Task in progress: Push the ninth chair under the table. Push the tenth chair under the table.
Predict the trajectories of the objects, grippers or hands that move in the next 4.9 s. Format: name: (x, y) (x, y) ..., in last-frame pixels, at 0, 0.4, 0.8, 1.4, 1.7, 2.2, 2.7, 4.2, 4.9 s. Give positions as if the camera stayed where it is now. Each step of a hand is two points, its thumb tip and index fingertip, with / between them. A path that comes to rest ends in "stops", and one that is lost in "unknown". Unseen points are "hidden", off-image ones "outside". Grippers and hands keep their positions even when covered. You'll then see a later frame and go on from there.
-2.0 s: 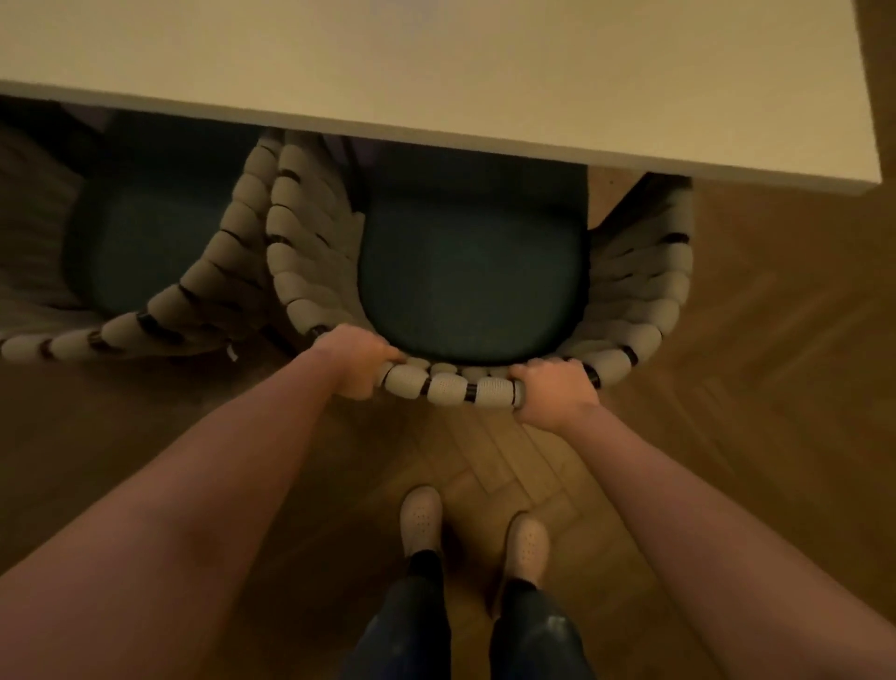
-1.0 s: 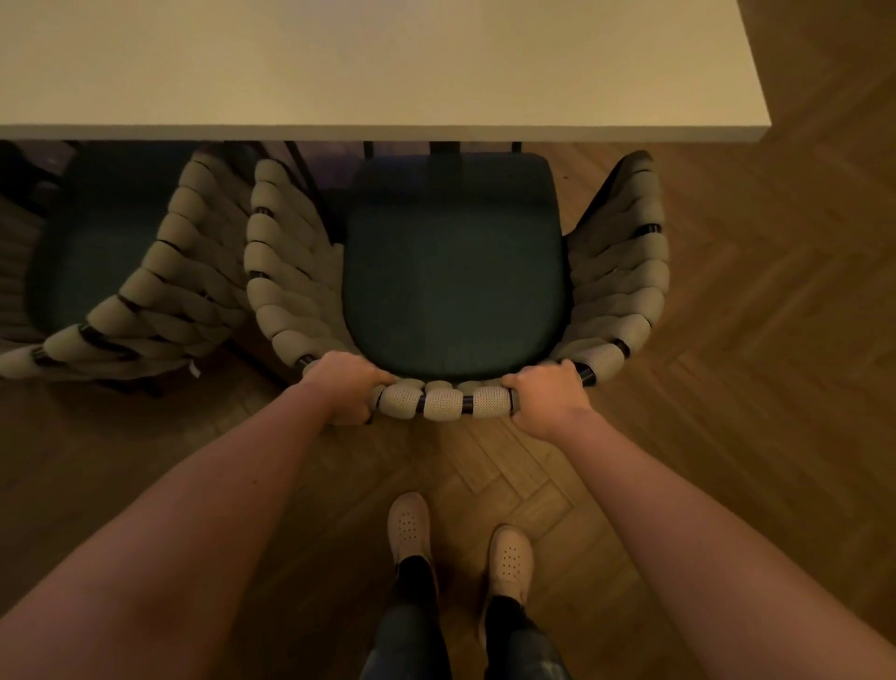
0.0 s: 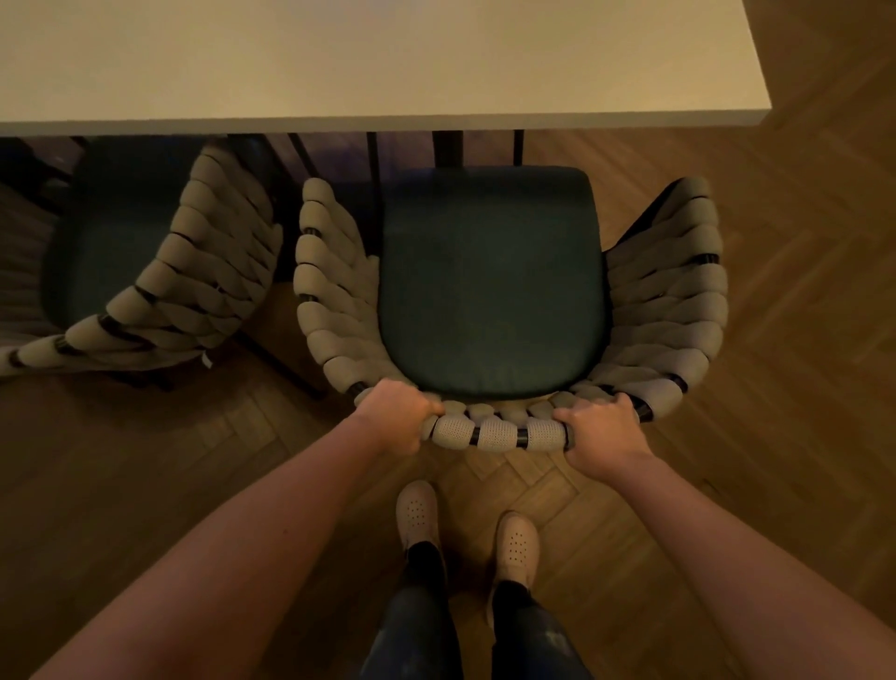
woven chair with green seat: (500, 301) (494, 272) (512, 250) (497, 254) (497, 249) (500, 246) (502, 244) (436, 250) (436, 250)
woven chair with green seat: (129, 255) (129, 255) (129, 255) (129, 255) (129, 255) (129, 255) (129, 255) (129, 255) (144, 267)
left hand: (427, 425)/(451, 401) (413, 381)/(441, 356) (454, 361)/(472, 343) (437, 356)/(461, 330) (430, 348)/(457, 322) (428, 345)/(454, 320) (425, 348)/(444, 325) outside outside
right hand: (565, 436)/(555, 425) (541, 399)/(526, 383) (590, 359)/(574, 353) (561, 361)/(545, 347) (555, 351)/(542, 337) (551, 353)/(540, 340) (553, 353)/(544, 342) (51, 371)/(46, 317) (59, 373)/(70, 371)

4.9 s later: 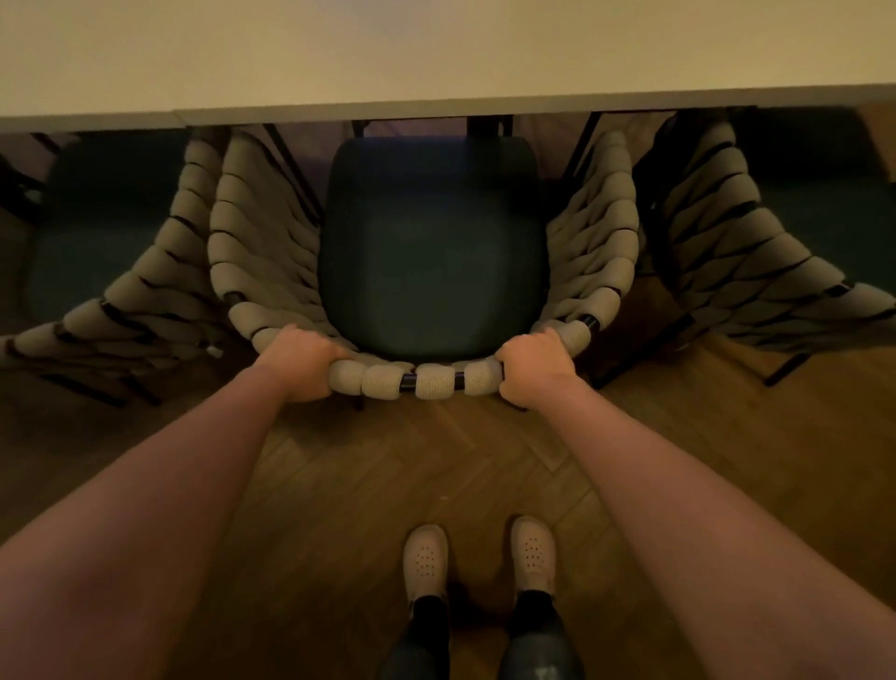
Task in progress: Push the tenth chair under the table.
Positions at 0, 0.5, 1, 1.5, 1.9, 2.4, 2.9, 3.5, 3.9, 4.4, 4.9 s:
woven chair with green seat: (428, 264) (449, 251) (450, 246) (455, 243) (469, 244) stops
left hand: (344, 375)/(360, 355) (369, 360)/(387, 340) (372, 356)/(390, 333) (369, 352)/(388, 333) (334, 353)/(353, 286) (52, 386)/(26, 300) outside outside outside outside outside
right hand: (500, 372)/(500, 370) (526, 352)/(523, 346) (528, 346)/(524, 341) (526, 348)/(521, 339) (437, 396)/(434, 327) (131, 340)/(137, 264) outside outside outside outside outside

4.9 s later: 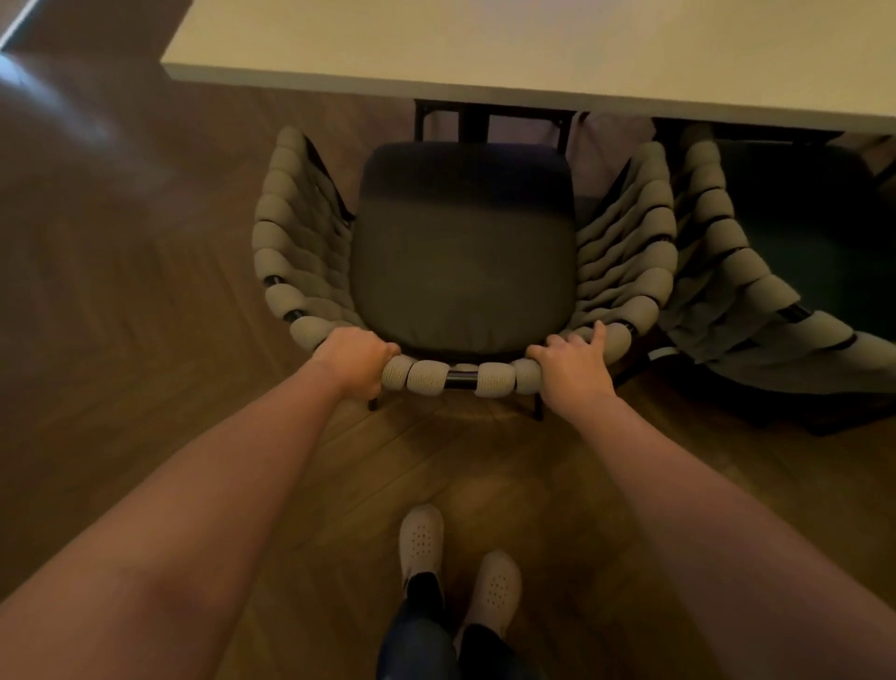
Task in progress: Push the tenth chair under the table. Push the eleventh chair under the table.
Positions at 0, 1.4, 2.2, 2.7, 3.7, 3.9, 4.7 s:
woven chair with green seat: (798, 259) (798, 259) (798, 259) (798, 259) (813, 292) (810, 303) (821, 259)
woven chair with gray seat: (465, 264) (398, 220) (409, 219) stops
left hand: (383, 375)/(394, 360) (285, 302)/(299, 291) (517, 286)/(526, 231) (844, 376)/(853, 313) (864, 417)/(867, 395) (847, 431)/(856, 404) (807, 356)/(814, 340)
right hand: (538, 379)/(524, 356) (425, 313)/(418, 293) (542, 301)/(563, 246) outside outside outside outside

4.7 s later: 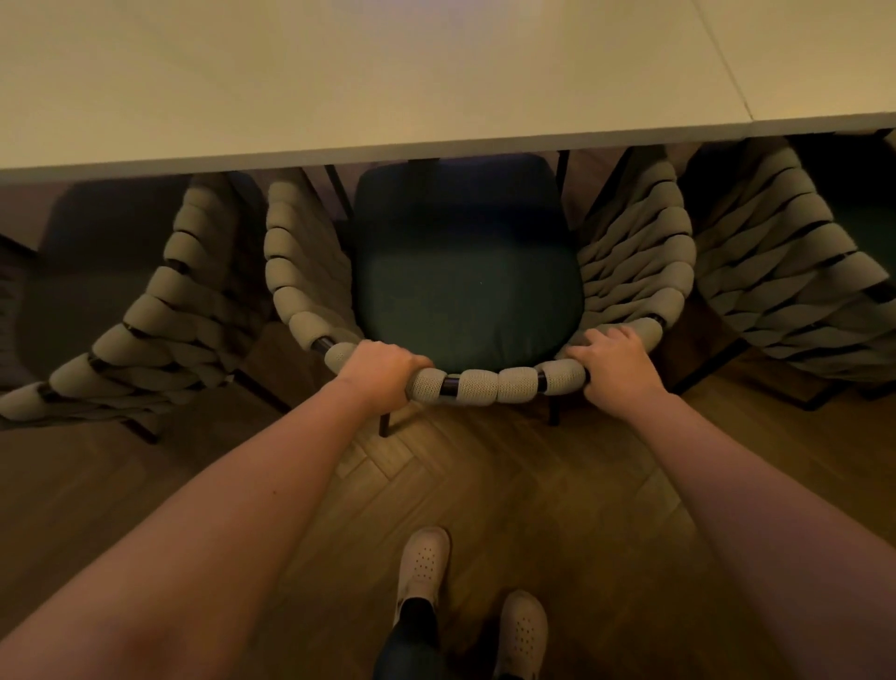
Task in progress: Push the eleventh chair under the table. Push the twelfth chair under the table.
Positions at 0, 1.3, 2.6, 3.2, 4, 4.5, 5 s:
woven chair with green seat: (470, 278) (485, 276) (97, 358) hidden hidden hidden hidden
left hand: (416, 388)/(433, 368) (431, 393)/(447, 368) outside outside outside outside outside
right hand: (578, 378)/(561, 348) (592, 379)/(576, 349) outside outside outside outside outside

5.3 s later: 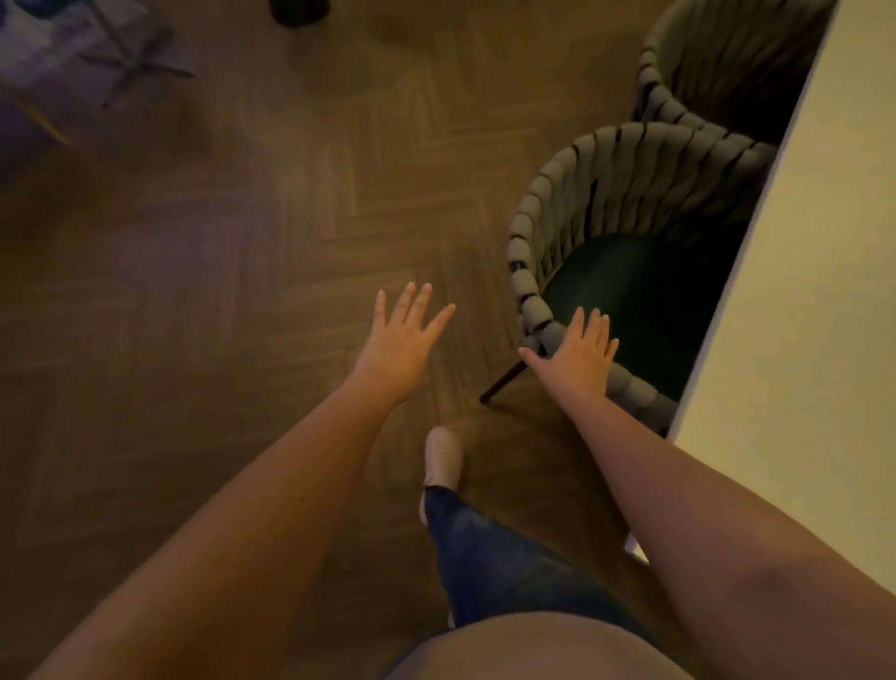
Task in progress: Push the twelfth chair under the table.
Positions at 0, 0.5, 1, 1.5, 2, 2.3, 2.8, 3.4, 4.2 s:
woven chair with green seat: (637, 273) (637, 273) (637, 273) (634, 269) (628, 277) (615, 283) (570, 307) (597, 350) (613, 372)
left hand: (428, 368)/(449, 295) (425, 209)/(468, 156) (480, 183)/(535, 170) (544, 177)/(585, 189) (562, 172)/(573, 194) (547, 179)/(558, 196) (495, 190)/(501, 207) (522, 215)/(526, 225) (539, 225)/(541, 238)
right hand: (523, 345)/(587, 306) (493, 229)/(556, 219) (503, 229)/(559, 251) (506, 237)/(552, 239) (523, 232)/(531, 235) (510, 232)/(514, 236) (452, 249)/(462, 254) (472, 281)/(485, 283) (489, 292)/(503, 296)

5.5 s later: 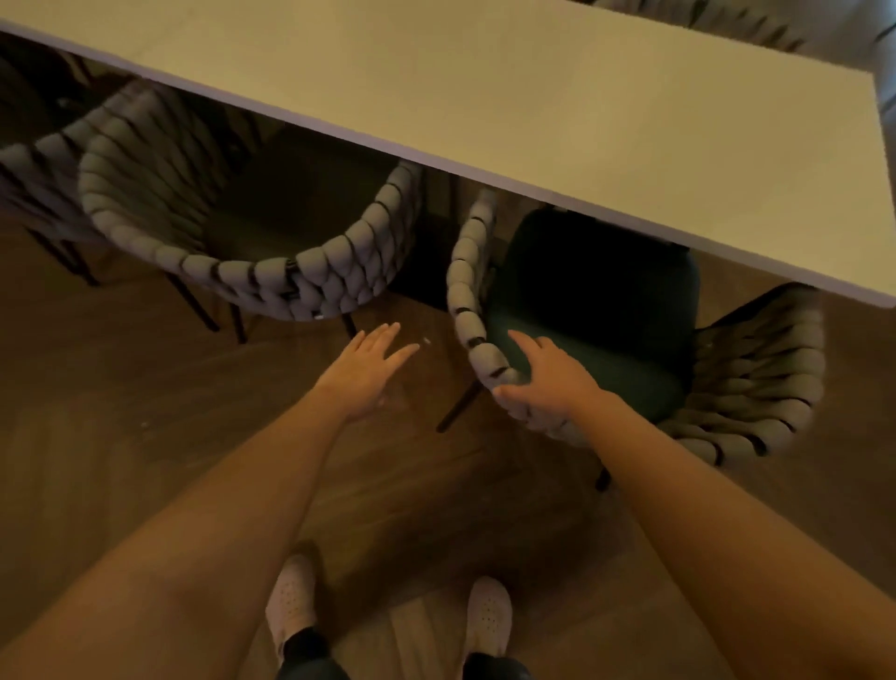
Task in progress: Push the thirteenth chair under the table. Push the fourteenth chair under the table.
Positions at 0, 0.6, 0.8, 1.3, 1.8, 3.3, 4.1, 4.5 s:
woven chair with dark gray seat: (273, 203) (273, 203) (273, 203) (278, 217) (295, 241) (351, 248) (378, 255) (378, 255)
left hand: (384, 389)/(415, 333) (121, 316)/(141, 251) (113, 278)/(140, 214) (125, 253)/(157, 239) (117, 259)/(143, 261) (147, 257)/(184, 233) outside outside
right hand: (491, 390)/(509, 329) (237, 306)/(264, 250) (226, 281)/(245, 226) (227, 283)/(236, 270) (205, 307)/(221, 300) (215, 302)/(253, 282) outside outside

